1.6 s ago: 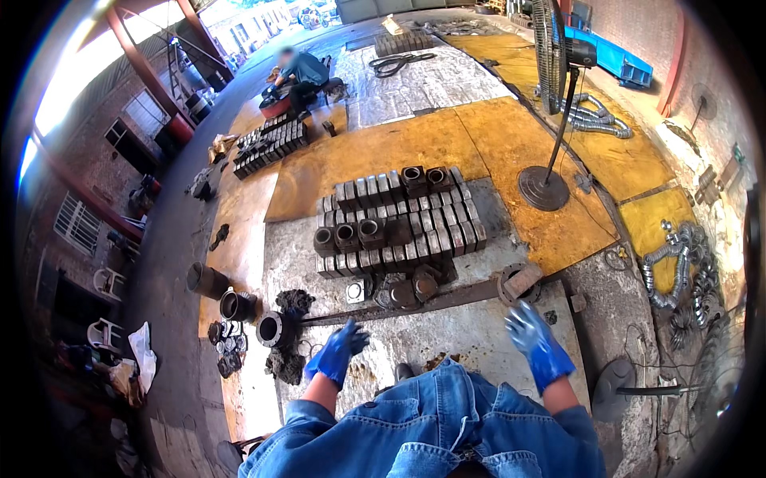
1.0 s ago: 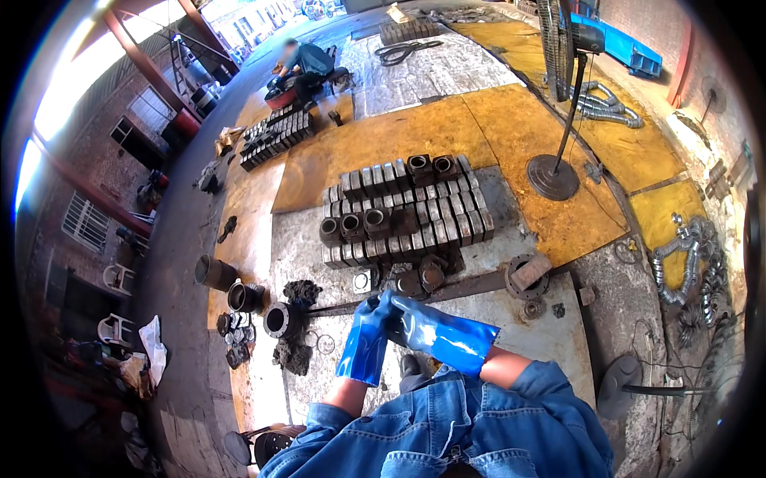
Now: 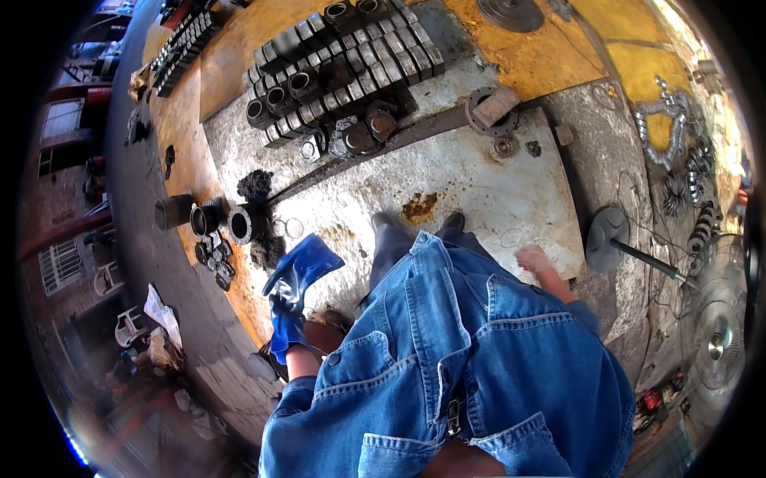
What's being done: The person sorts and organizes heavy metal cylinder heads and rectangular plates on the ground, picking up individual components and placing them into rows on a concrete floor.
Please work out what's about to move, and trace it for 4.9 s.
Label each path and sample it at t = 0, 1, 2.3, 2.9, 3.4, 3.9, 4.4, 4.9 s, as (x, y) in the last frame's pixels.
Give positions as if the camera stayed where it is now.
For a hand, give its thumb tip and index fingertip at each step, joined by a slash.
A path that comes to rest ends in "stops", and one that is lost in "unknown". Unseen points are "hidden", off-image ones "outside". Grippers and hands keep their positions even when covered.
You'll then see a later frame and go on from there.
left hand: (275, 297)/(286, 294) (264, 217)/(271, 218) (300, 198)/(316, 192) (306, 161)/(319, 155) (313, 144)/(319, 146) (315, 144)/(323, 145) (325, 134)/(330, 138) (355, 150)/(349, 154)
right hand: (512, 255)/(515, 259) (445, 194)/(452, 181) (437, 229)/(438, 236) (358, 104)/(358, 109) (356, 113)/(351, 116) (348, 113)/(345, 119) (345, 125)/(348, 126) (370, 133)/(371, 126)

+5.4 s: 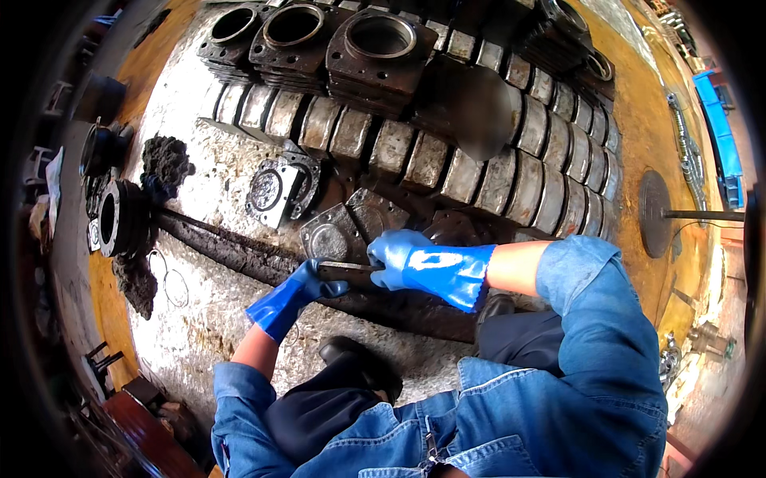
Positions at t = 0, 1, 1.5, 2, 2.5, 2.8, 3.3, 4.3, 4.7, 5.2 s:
square metal plate with round boss: (348, 270) (495, 108) (487, 97) (463, 100) (467, 106) (467, 106) (467, 106) (467, 106) hidden hidden
rusty square metal plate: (440, 267) (440, 267) (440, 267) (440, 267) (440, 267) (439, 268) (441, 256) (500, 114) (480, 92) (469, 87)
left hand: (339, 269)/(347, 259) (395, 217)/(402, 229) (388, 245)/(400, 258) (384, 253)/(391, 265) (402, 280)/(403, 278) (414, 282)/(413, 277) (430, 271)/(440, 240) (430, 195)/(431, 206) (382, 233)/(393, 244) (392, 260)/(396, 265)
right hand: (383, 277)/(385, 263) (515, 107)/(508, 108) (510, 111)/(504, 125) (490, 97)/(500, 123) (483, 271)/(483, 273) (468, 292)/(457, 291) (468, 273)/(467, 266) (535, 104)/(518, 113) (512, 89)/(495, 92) (521, 106)/(513, 107)

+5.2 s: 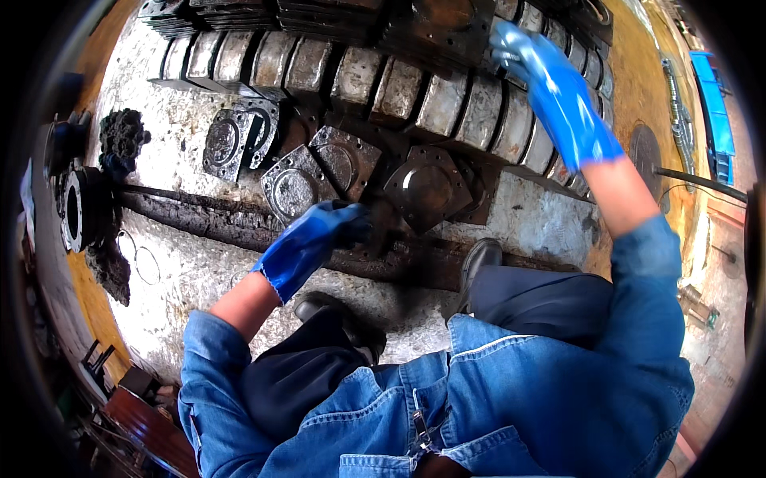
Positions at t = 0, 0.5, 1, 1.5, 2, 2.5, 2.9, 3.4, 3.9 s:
oily square metal plate: (427, 189) (427, 189) (428, 189) (430, 196) (510, 59) (481, 23) (438, 1) (442, 7) (442, 7)
left hand: (358, 207)/(364, 211) (394, 212)/(398, 215) (396, 217)/(391, 218) (417, 188)/(416, 177) (443, 83)/(446, 103) (349, 175)/(368, 188) (344, 197)/(360, 207) (368, 200)/(377, 209) (397, 212)/(405, 216)
right hand: (502, 32)/(493, 35) (461, 197)/(456, 200) (442, 188)/(449, 192) (473, 165)/(458, 163) (535, 55)/(513, 60) (505, 19)/(477, 18) (483, 1)/(470, 13) (509, 107)/(498, 123) (468, 182)/(473, 171)

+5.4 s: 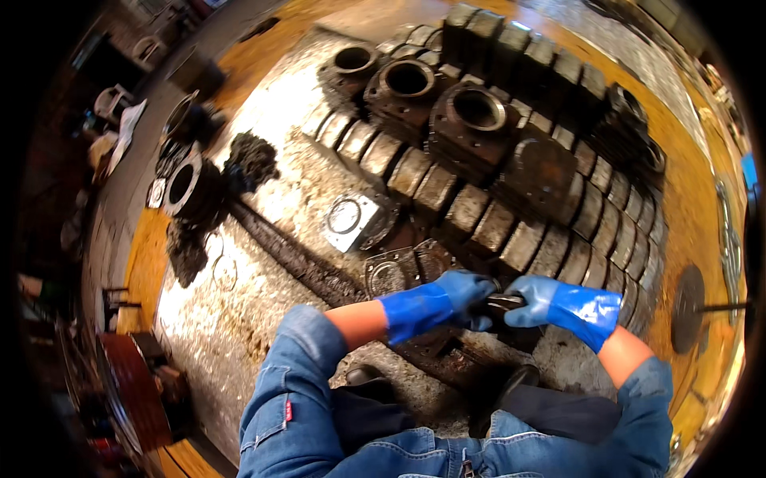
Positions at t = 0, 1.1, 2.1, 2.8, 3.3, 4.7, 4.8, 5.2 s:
dark square metal plate: (503, 304) (565, 187) (542, 168) stops
small dark square metal plate: hidden (525, 321) (525, 321) (525, 321) (519, 321) (571, 215) (572, 217) (565, 217)
left hand: (478, 313)/(494, 289) (484, 269)/(483, 279) (448, 318)/(451, 329) (458, 337)/(458, 339) (501, 344)/(495, 337) (412, 303)/(409, 307) (406, 305)/(404, 311) (417, 301)/(414, 307)
right hand: (513, 322)/(511, 313) (589, 190)/(577, 191) (600, 187)/(584, 190) (554, 324)/(545, 326) (545, 322)/(541, 322) (594, 229)/(584, 213) (594, 231)/(584, 212) (580, 216)/(584, 224)

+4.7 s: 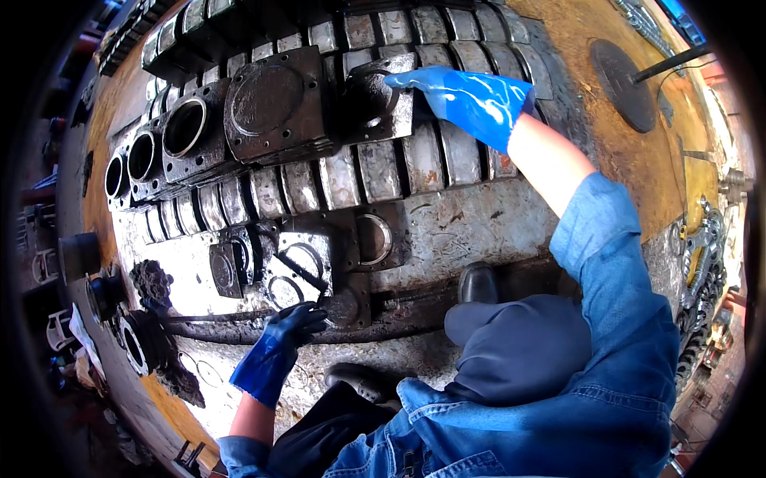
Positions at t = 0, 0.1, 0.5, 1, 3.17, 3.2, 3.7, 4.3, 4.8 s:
small dark square metal plate: (375, 99) (373, 102) (380, 102) (354, 103) (354, 103) (354, 103) hidden hidden hidden
shiny square metal plate: (288, 289) (288, 289) (288, 289) (288, 289) (426, 90) (420, 93) (381, 95) (357, 106) (357, 106)
left hand: (303, 305)/(312, 303) (303, 308)/(314, 308) (308, 297)/(319, 298) (245, 299)/(256, 295) (298, 299)/(313, 292) (297, 301)/(312, 295) (301, 301)/(315, 296) (266, 288)/(277, 283) (286, 281)/(288, 273)
right hand: (417, 87)/(393, 82) (416, 90)/(388, 82) (395, 87)/(416, 87) (373, 92)/(391, 91) (459, 81)/(453, 77) (459, 88)/(455, 82) (398, 79)/(426, 85) (370, 149)/(390, 165) (331, 244)/(346, 246)

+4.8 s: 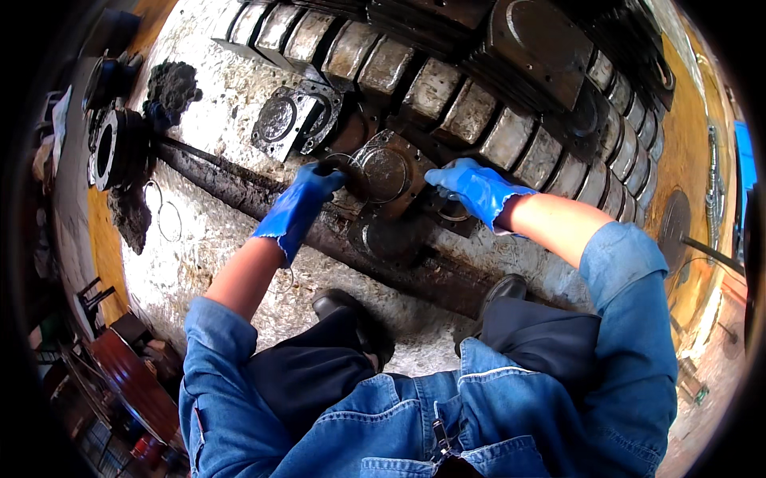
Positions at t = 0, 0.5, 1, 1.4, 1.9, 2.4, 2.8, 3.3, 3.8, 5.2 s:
shiny square metal plate: (385, 173) (371, 176) (370, 182) (584, 176) (599, 129) (571, 97) (568, 100) (580, 112) stops
brown square metal plate: hidden hidden hidden (409, 170) (409, 170) (409, 170) (409, 170) (409, 170) (413, 168) (511, 192)
left hand: (345, 177)/(347, 170) (348, 182)/(351, 169) (343, 191)/(344, 185) (339, 205)/(347, 196) (329, 205)/(336, 191) (330, 204)/(339, 195) (325, 195)/(334, 190) (331, 188)/(341, 186) (377, 155)/(373, 144) (455, 142)/(453, 149)
right hand: (431, 177)/(436, 186) (383, 167)/(403, 147) (407, 201)/(411, 168) (611, 158)/(616, 144) (624, 124)/(616, 118) (588, 101)/(590, 101) (577, 64)/(579, 64) (576, 57)/(573, 61) (468, 194)/(464, 199) (550, 158)/(531, 153)

